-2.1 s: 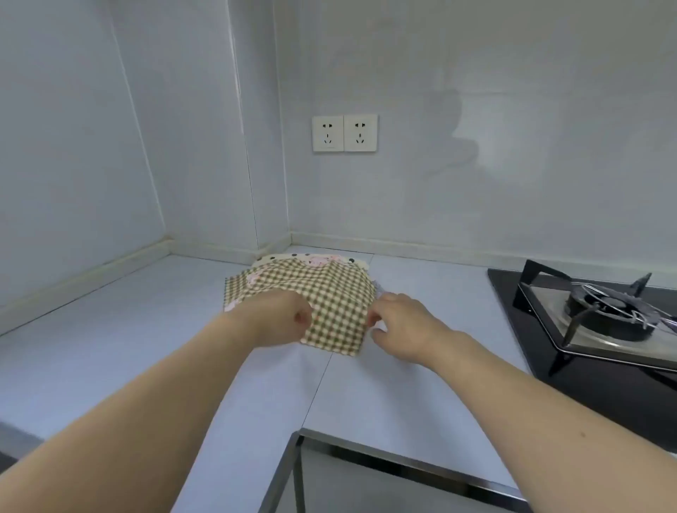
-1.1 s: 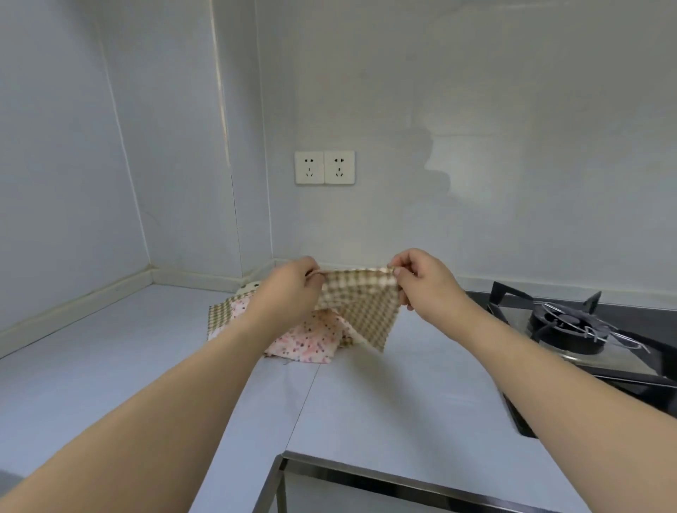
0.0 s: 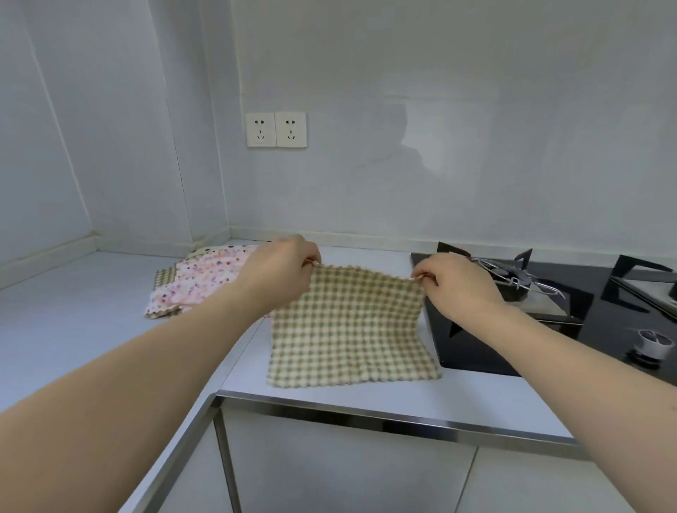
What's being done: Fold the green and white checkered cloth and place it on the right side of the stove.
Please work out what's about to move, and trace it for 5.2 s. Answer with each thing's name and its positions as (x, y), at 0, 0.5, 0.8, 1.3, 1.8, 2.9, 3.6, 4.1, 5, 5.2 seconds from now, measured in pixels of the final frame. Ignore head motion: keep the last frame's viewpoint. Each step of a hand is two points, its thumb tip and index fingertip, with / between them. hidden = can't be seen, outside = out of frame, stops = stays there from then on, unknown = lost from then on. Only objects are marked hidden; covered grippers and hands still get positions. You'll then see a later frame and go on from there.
green and white checkered cloth: (351, 328) (363, 353) (360, 356) (354, 346) (365, 326) (354, 335) (350, 344) (342, 342) (331, 336) (324, 345)
left hand: (307, 258)/(317, 262) (281, 383)/(309, 379) (308, 378)/(298, 379) (299, 315)/(298, 325) (300, 285)/(283, 297) (298, 294)/(278, 309) (339, 315)/(343, 311) (333, 337)/(323, 313) (257, 336)/(285, 340) (233, 370)/(278, 356)
right hand: (423, 270)/(409, 271) (433, 363)/(417, 366) (420, 380)/(409, 355) (404, 376)/(406, 354) (436, 295)/(432, 304) (416, 294)/(416, 299) (367, 308)/(372, 307) (356, 331)/(374, 310) (278, 402)/(304, 380) (283, 427)/(301, 399)

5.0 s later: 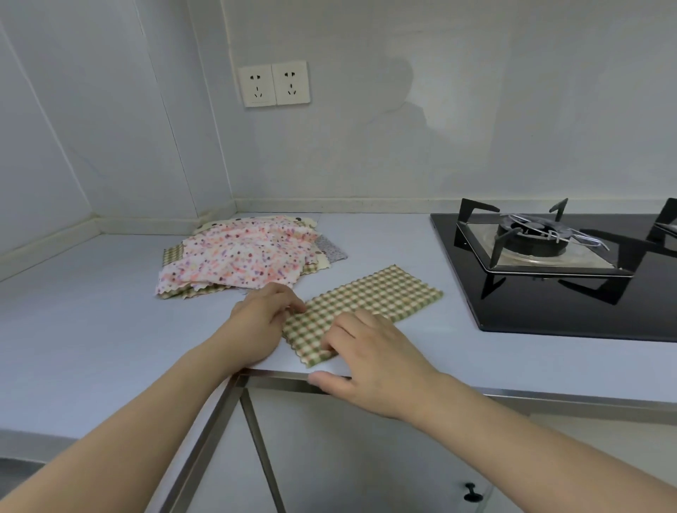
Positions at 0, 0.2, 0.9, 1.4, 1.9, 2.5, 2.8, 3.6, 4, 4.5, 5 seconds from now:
green and white checkered cloth: (358, 305) (351, 319) (375, 300) (387, 300) (385, 305) (384, 306) (400, 305) (395, 310) (401, 317) (401, 314) (405, 243)
left hand: (277, 310)/(307, 312) (255, 346)/(302, 330) (341, 272)/(330, 283) (362, 277)/(350, 287) (364, 291)/(357, 291) (345, 302)/(332, 287) (406, 333)/(378, 324) (391, 332)/(367, 316) (369, 287)/(362, 282) (391, 317)/(373, 283) (377, 225)/(387, 230)
right hand: (308, 378)/(332, 353) (315, 403)/(332, 373) (395, 279)/(400, 293) (424, 291)/(438, 297) (417, 296)/(433, 299) (421, 294)/(423, 299) (425, 311)/(434, 310) (432, 310)/(424, 305) (443, 308)/(424, 311) (437, 297)/(425, 280) (429, 216)/(433, 203)

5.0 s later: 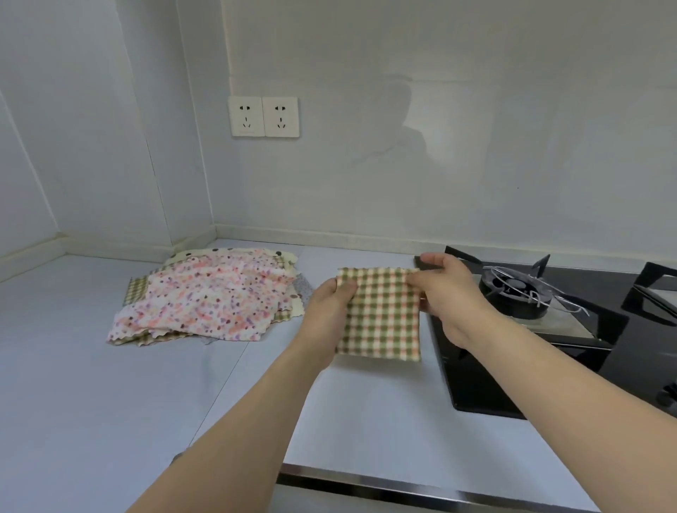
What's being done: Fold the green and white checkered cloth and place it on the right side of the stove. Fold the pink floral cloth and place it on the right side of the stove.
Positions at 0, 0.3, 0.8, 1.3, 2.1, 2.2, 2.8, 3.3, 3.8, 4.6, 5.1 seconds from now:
green and white checkered cloth: (379, 314) (399, 278) (449, 171) (615, 167) outside outside outside outside outside outside hidden
left hand: (353, 282)/(364, 287) (369, 234)/(371, 251) (426, 96)/(428, 120) (627, 78)/(623, 107) outside outside outside outside outside (569, 171)/(541, 162) (412, 172)/(396, 165)
right hand: (408, 278)/(413, 262) (414, 244)/(403, 253) (511, 81)/(497, 109) outside outside outside outside outside outside (637, 166)/(611, 155) (482, 160)/(469, 152)

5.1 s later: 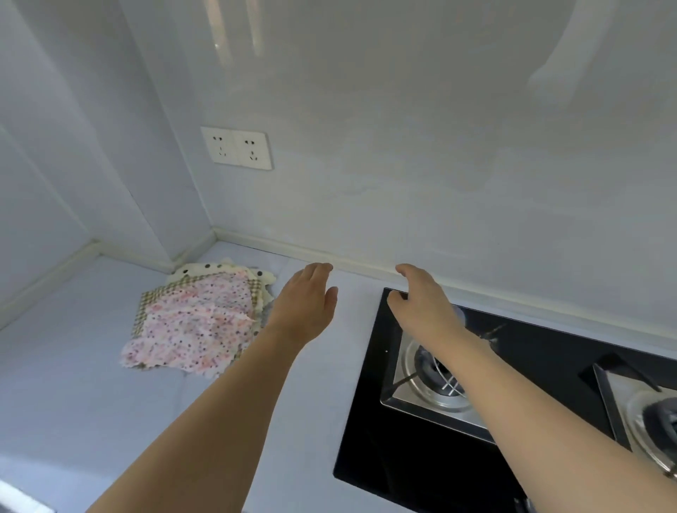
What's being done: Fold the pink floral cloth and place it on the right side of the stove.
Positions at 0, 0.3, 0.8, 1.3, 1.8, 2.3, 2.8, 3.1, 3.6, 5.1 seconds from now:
pink floral cloth: (196, 325) (196, 325) (208, 323) (200, 322) (186, 335) (200, 404) (222, 461) (253, 413) (266, 411) (261, 387)
left hand: (332, 285)/(327, 263) (245, 284)/(246, 264) (192, 326)/(204, 322) (205, 357)/(206, 339) (210, 389)/(184, 334) (128, 424)/(118, 442) (117, 453)/(124, 460) (176, 375)/(189, 375) (199, 425)/(212, 420) (194, 370)/(199, 370)
right hand: (395, 288)/(399, 261) (311, 282)/(318, 259) (231, 318)/(234, 303) (236, 322)/(235, 325) (201, 340)/(181, 341) (189, 394)/(187, 364) (218, 440)/(233, 436) (285, 378)/(279, 381) (308, 420)/(297, 414) (285, 406)/(287, 406)

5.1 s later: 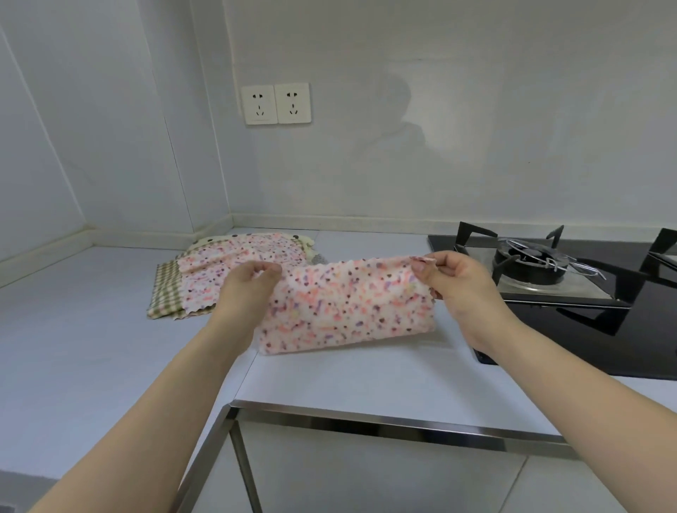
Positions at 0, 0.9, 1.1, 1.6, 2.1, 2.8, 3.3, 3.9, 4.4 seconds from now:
pink floral cloth: (347, 305) (362, 311) (355, 330) (346, 344) (345, 341) (346, 346) (348, 338) (384, 334) (397, 331)
left hand: (278, 265)/(280, 270) (279, 262)/(281, 273) (284, 287)/(285, 293) (326, 321)/(329, 302) (347, 366)/(324, 320) (256, 348)/(290, 334) (317, 342)/(327, 334) (354, 306)/(354, 313) (417, 359)/(392, 347)
right hand: (413, 263)/(413, 265) (453, 262)/(445, 263) (437, 300)/(422, 291) (366, 313)/(371, 302) (365, 336)/(372, 308) (281, 427)/(300, 400) (366, 316)/(366, 323) (415, 316)/(418, 320) (421, 325)/(422, 328)

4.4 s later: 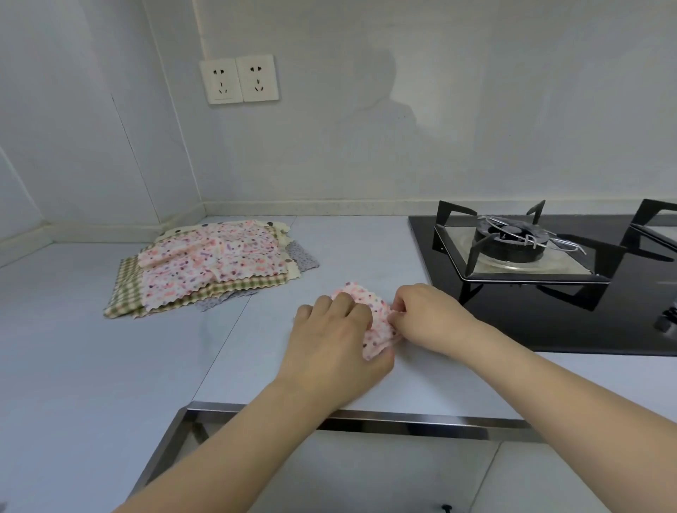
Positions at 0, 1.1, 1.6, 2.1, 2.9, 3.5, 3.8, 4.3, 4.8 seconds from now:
pink floral cloth: (368, 318) (353, 328) (343, 320) (339, 268) (382, 123) (630, 104) outside outside outside
left hand: (386, 347)/(362, 336) (318, 309)/(310, 295) (334, 281)/(339, 295) (302, 221)/(306, 241) (356, 102)/(352, 107) (590, 76)/(587, 105) (669, 102)/(676, 105) outside outside
right hand: (394, 311)/(397, 314) (382, 325)/(407, 329) (374, 297)/(365, 264) (377, 232)/(360, 250) (420, 114)/(411, 132) (660, 92)/(643, 110) outside outside outside

